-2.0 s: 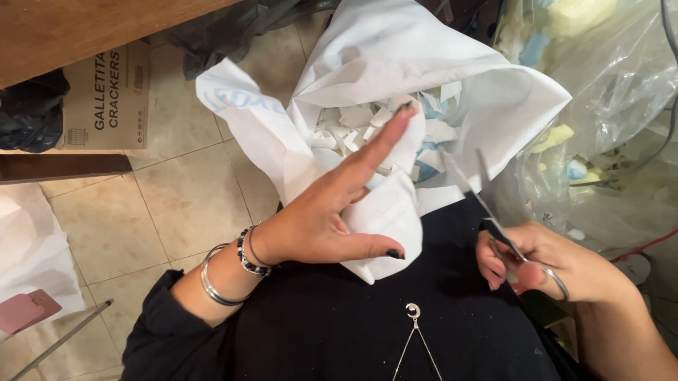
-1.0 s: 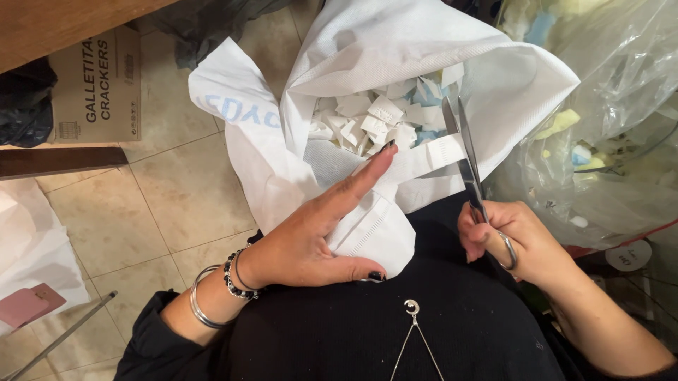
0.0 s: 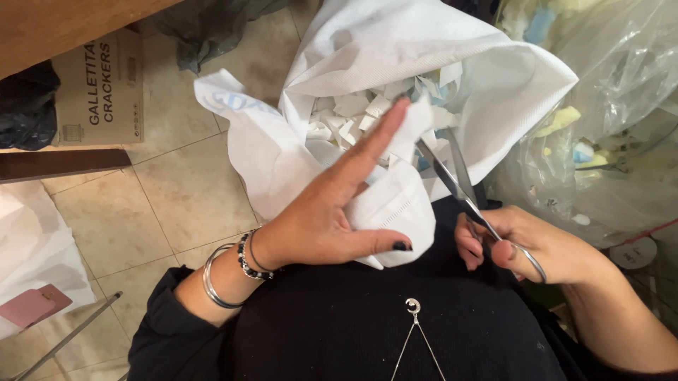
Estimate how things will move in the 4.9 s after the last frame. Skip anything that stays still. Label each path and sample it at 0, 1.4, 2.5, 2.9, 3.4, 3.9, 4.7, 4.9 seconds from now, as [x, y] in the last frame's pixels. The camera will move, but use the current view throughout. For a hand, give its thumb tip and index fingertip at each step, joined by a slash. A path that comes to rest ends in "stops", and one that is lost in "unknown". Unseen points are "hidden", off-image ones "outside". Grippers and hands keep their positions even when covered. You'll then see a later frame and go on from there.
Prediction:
metal scissors: [469, 206] [460, 191] [481, 189] [483, 161] [532, 185] [461, 215] [459, 200] [461, 197]
white fabric piece with blue lettering: [299, 178] [284, 189] [284, 168] [295, 156] [331, 179] [313, 188] [281, 167] [278, 163]
left hand: [409, 242]/[394, 107] [393, 264]/[408, 160] [401, 231]/[410, 121] [425, 239]/[440, 121] [342, 128]/[353, 130] [369, 138]/[358, 132] [389, 172]/[398, 162] [386, 175]/[372, 148]
right hand: [503, 250]/[482, 257] [455, 231]/[474, 239] [489, 235]/[473, 242] [436, 213]/[443, 212] [506, 240]/[500, 209] [460, 262]/[460, 235] [448, 251]/[460, 243] [450, 245]/[478, 243]

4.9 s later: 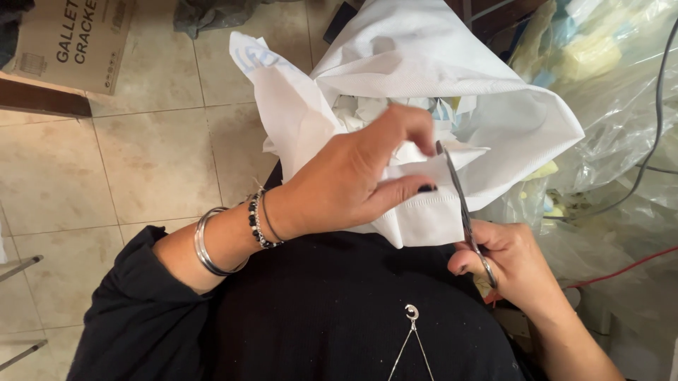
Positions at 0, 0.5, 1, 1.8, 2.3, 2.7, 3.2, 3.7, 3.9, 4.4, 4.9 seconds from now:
metal scissors: [465, 217] [466, 221] [496, 226] [482, 224] [478, 208] [486, 208] [481, 208] [480, 221] [467, 218] [502, 208] [562, 182]
white fabric piece with blue lettering: [323, 143] [321, 140] [329, 154] [319, 170] [318, 172] [316, 170] [317, 170] [317, 169] [320, 170] [331, 154] [341, 159]
left hand: [429, 178]/[425, 149] [417, 215]/[467, 154] [402, 234]/[444, 148] [404, 263]/[438, 173] [407, 268]/[439, 183] [398, 260]/[427, 178] [402, 269]/[440, 186] [407, 258]/[436, 172] [413, 263]/[444, 183] [432, 236]/[470, 144] [441, 198]/[433, 152]
right hand: [448, 260]/[471, 263] [454, 264]/[473, 270] [533, 275]/[472, 270] [510, 270]/[462, 265] [482, 252]/[475, 263] [488, 249]/[476, 259] [492, 260]/[478, 261] [500, 262]/[469, 261] [483, 273]/[460, 261] [520, 255]/[473, 258] [475, 209]/[489, 222]

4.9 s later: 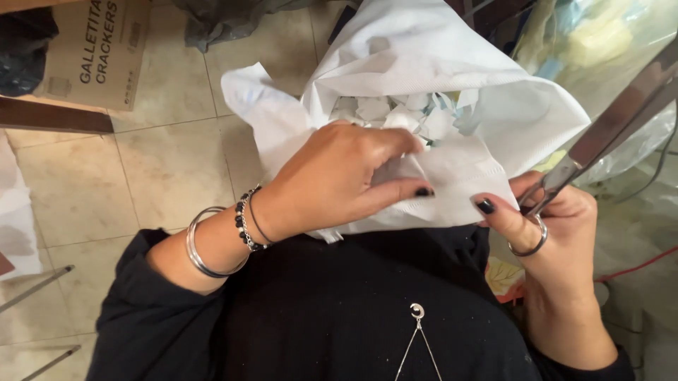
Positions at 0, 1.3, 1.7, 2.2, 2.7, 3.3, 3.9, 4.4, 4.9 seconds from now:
metal scissors: [564, 171] [474, 216] [474, 217] [488, 218] [492, 202] [483, 211] [477, 205] [456, 198] [505, 193]
white fabric piece with blue lettering: [339, 159] [312, 150] [304, 151] [306, 152] [317, 182] [324, 179] [324, 179] [326, 182] [329, 162]
left hand: [436, 192]/[427, 147] [433, 180]/[413, 191] [413, 193]/[435, 176] [411, 209]/[444, 140] [409, 247]/[434, 169] [409, 242]/[430, 161] [416, 245]/[436, 162] [424, 245]/[448, 166] [433, 188]/[452, 131]
right hand: [477, 203]/[492, 216] [467, 265]/[468, 255] [459, 255]/[491, 252] [510, 258]/[480, 258] [502, 252]/[477, 255] [501, 254]/[471, 254] [479, 245]/[480, 257] [451, 244]/[467, 254] [505, 253]/[453, 228]

